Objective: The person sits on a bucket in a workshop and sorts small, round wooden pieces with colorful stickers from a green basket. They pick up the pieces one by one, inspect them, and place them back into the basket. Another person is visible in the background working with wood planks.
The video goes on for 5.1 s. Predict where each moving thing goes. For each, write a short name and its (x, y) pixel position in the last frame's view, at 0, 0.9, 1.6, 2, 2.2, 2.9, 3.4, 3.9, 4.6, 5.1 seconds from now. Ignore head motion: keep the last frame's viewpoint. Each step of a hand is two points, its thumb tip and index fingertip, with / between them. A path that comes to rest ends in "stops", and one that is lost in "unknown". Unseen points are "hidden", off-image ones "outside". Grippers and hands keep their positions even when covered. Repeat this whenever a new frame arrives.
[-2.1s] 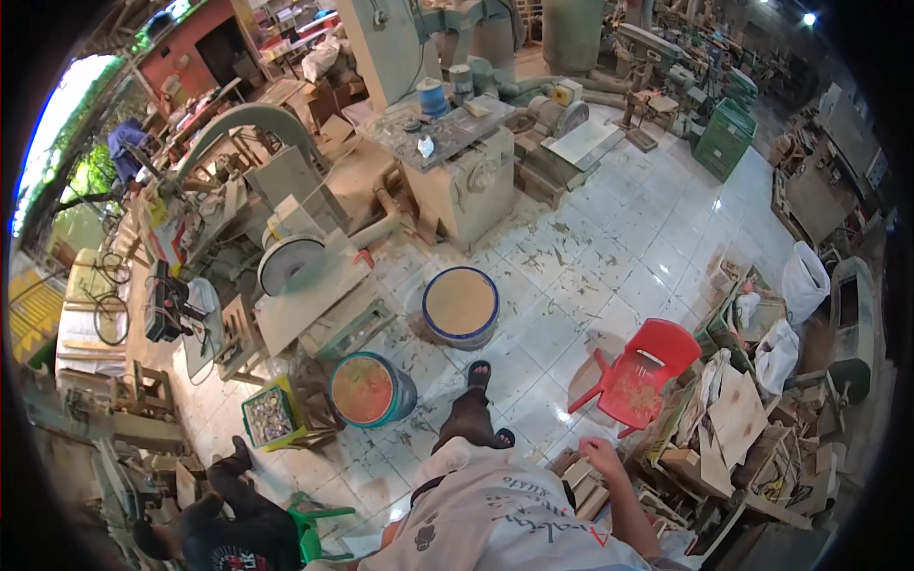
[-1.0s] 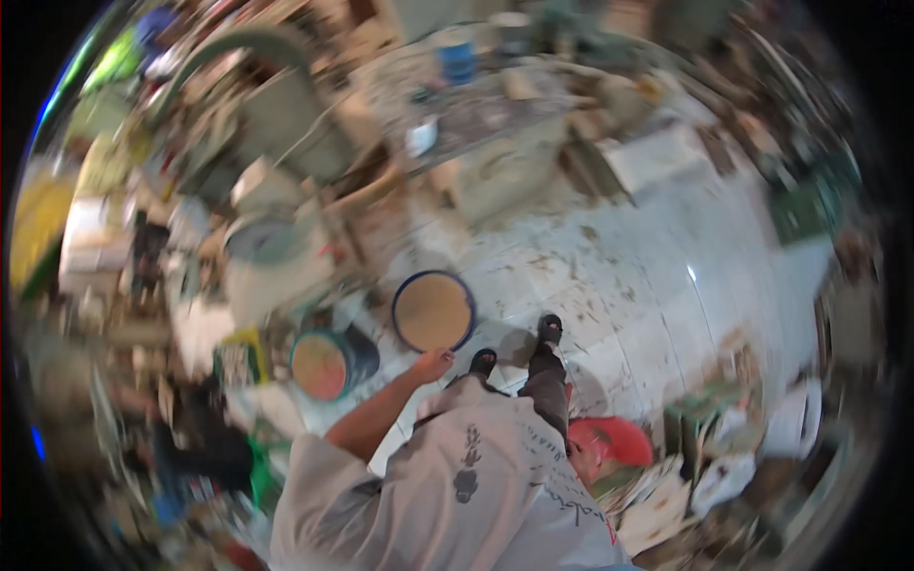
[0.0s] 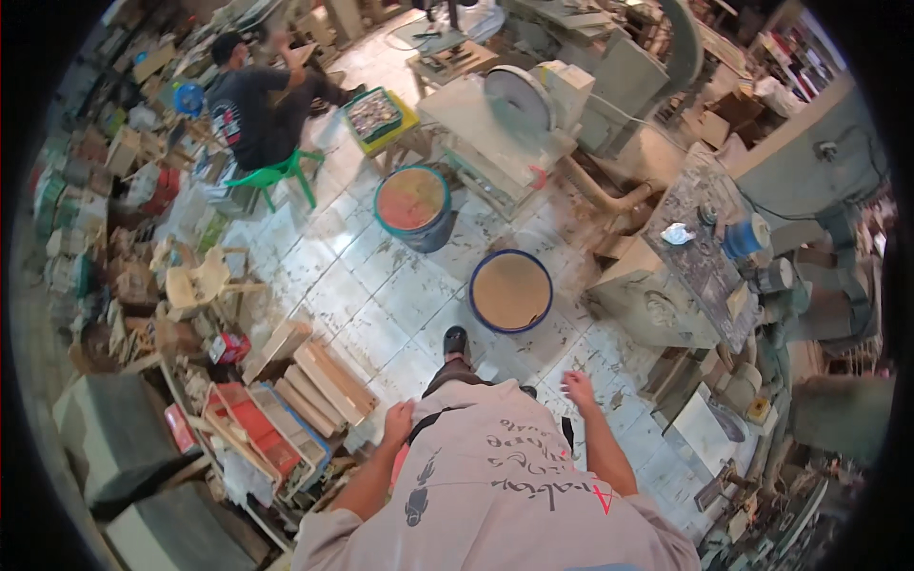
left hand: (412, 403)/(410, 415) (440, 350)/(438, 355) (471, 370)/(468, 373) (479, 361)/(477, 363) (481, 375)/(480, 381) (482, 371)/(482, 376) (485, 335)/(488, 341) outside outside outside
right hand: (564, 377)/(562, 375) (576, 362)/(572, 366) (600, 359)/(599, 368) (607, 367)/(607, 371) (607, 355)/(606, 358) (607, 356)/(606, 358) (608, 358)/(606, 360) (601, 354)/(599, 356) (603, 362)/(602, 361) (590, 354)/(588, 354)

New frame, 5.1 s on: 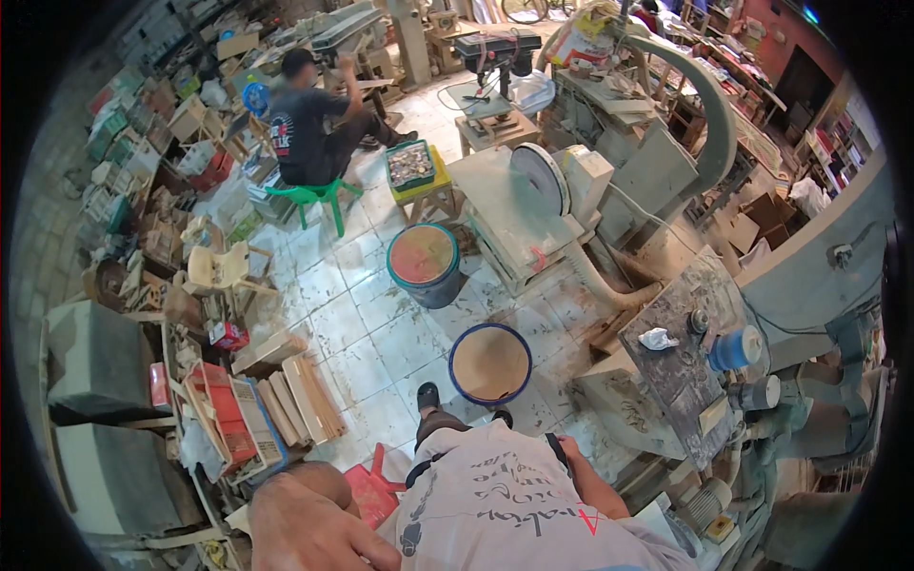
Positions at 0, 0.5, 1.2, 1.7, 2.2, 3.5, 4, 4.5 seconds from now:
small round wooden piece: hidden hidden hidden hidden hidden hidden (418, 171) (395, 192)
left hand: outside (377, 375)/(379, 377) (316, 372)/(320, 377) (321, 321)/(322, 325) (354, 240)/(355, 245) (437, 180)/(438, 175) (425, 172)/(426, 169) (396, 189)/(396, 192)
right hand: (551, 443)/(550, 442) (550, 436)/(549, 438) (442, 358)/(444, 361) (466, 371)/(467, 377) (460, 265)/(460, 267) (423, 232)/(422, 237) (426, 223)/(424, 228) (425, 180)/(429, 178)

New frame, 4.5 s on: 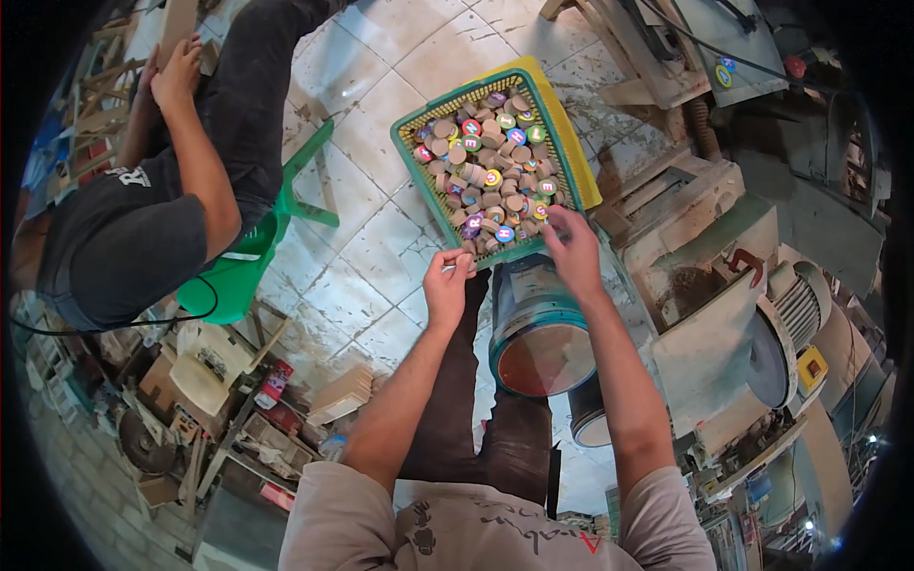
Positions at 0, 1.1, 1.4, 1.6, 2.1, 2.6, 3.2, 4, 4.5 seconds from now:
small round wooden piece: (466, 263) (447, 264) (447, 265) (451, 264) (457, 266) (472, 227) hidden hidden hidden
left hand: (466, 256)/(463, 252) (451, 258)/(454, 250) (449, 260)/(454, 254) (454, 261)/(458, 254) (460, 260)/(465, 255) (488, 230)/(478, 234) (487, 196)/(479, 183) (473, 249)/(470, 241) (500, 256)/(494, 247)
right hand: (544, 231)/(548, 213) (493, 189)/(484, 172) (516, 163)/(520, 142) (530, 138)/(527, 127) (551, 152)/(538, 143) (549, 224)/(551, 211) (559, 238)/(572, 219) (569, 206)/(573, 197) (540, 222)/(548, 205)

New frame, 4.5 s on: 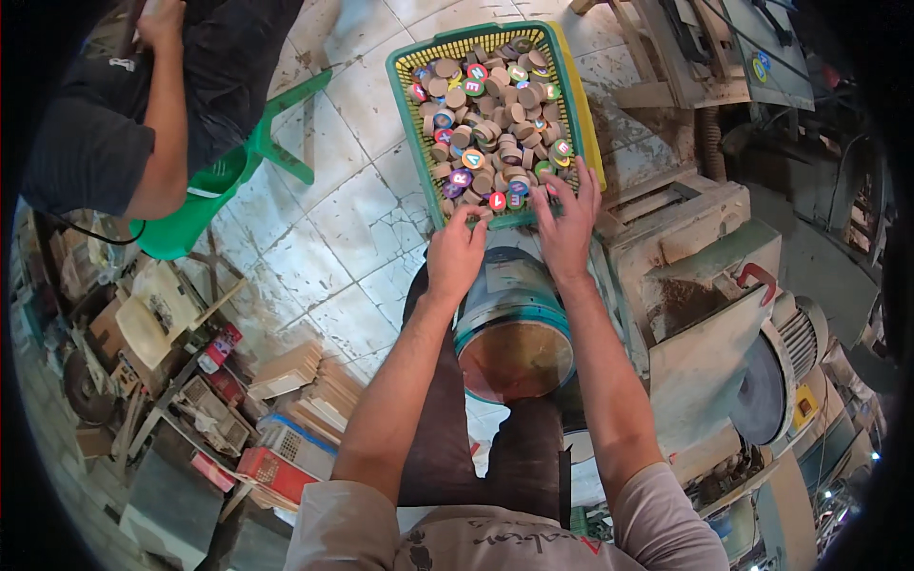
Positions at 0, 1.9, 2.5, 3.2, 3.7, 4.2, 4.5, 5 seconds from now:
small round wooden piece: hidden hidden (572, 263) (707, 381) stops
round wooden disc: hidden hidden hidden hidden hidden hidden (533, 159) (563, 159)
left hand: (483, 225)/(477, 216) (462, 101)/(451, 82) (555, 229)/(585, 231) (492, 155)/(497, 137) (467, 125)/(468, 120) (484, 123)/(472, 118) (492, 110)/(477, 112) (479, 112)/(485, 117)
right hand: (536, 192)/(549, 174) (482, 180)/(473, 167) (571, 279)/(577, 257) (714, 383)/(720, 374) (558, 239)/(566, 214) (529, 179)/(535, 161) (539, 153)/(541, 152) (575, 152)/(563, 144)

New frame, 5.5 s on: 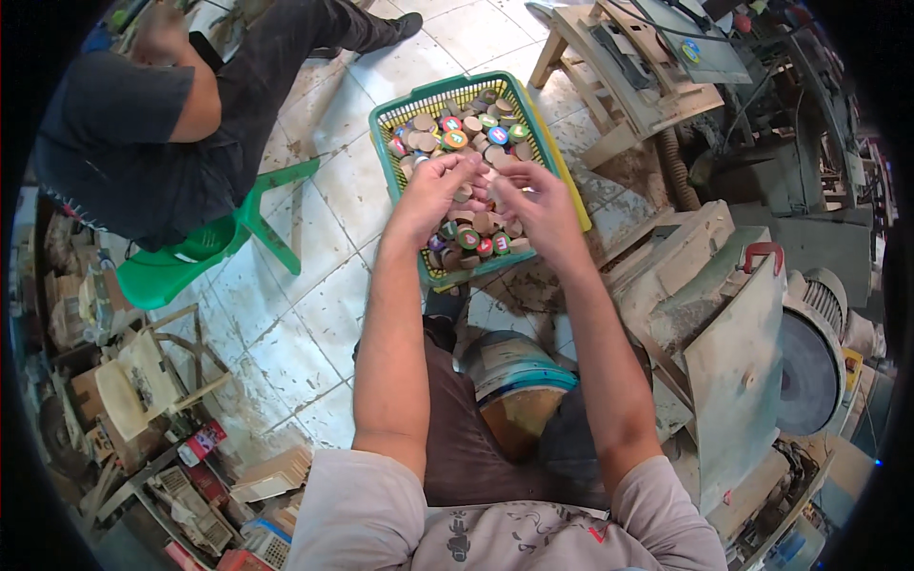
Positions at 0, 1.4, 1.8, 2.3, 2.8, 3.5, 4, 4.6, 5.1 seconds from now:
handful of round wooden pieces: (463, 188) (361, 164) (361, 174) (380, 169) (370, 168) stops
left hand: (471, 155)/(483, 170) (336, 141)/(351, 140) (339, 140)/(351, 138) (363, 133)/(373, 130) (354, 136)/(364, 132) (358, 134)/(374, 131) (360, 133)/(372, 132) stops
right hand: (501, 184)/(501, 172) (442, 173)/(425, 146) (501, 168)/(496, 156) (518, 167)/(518, 148) (448, 239)/(436, 205) (516, 142)/(491, 139) (492, 122)/(487, 117) (445, 217)/(432, 197) (456, 157)/(458, 148)

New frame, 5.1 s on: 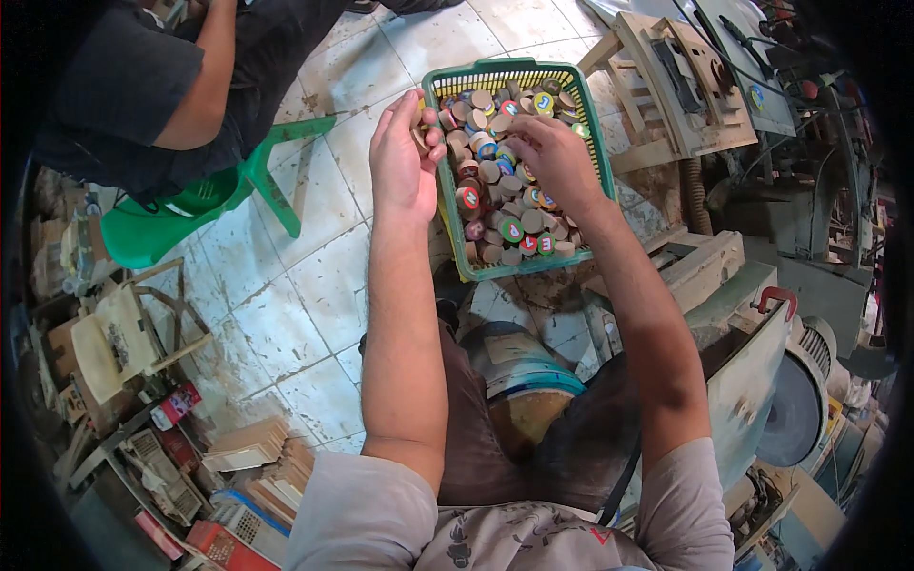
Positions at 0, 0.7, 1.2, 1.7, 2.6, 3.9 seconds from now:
right hand: (512, 143)/(514, 133) (524, 224)/(527, 206) (522, 225)/(515, 199) (522, 212)/(514, 202) (588, 214)/(590, 187) (507, 209)/(519, 189)

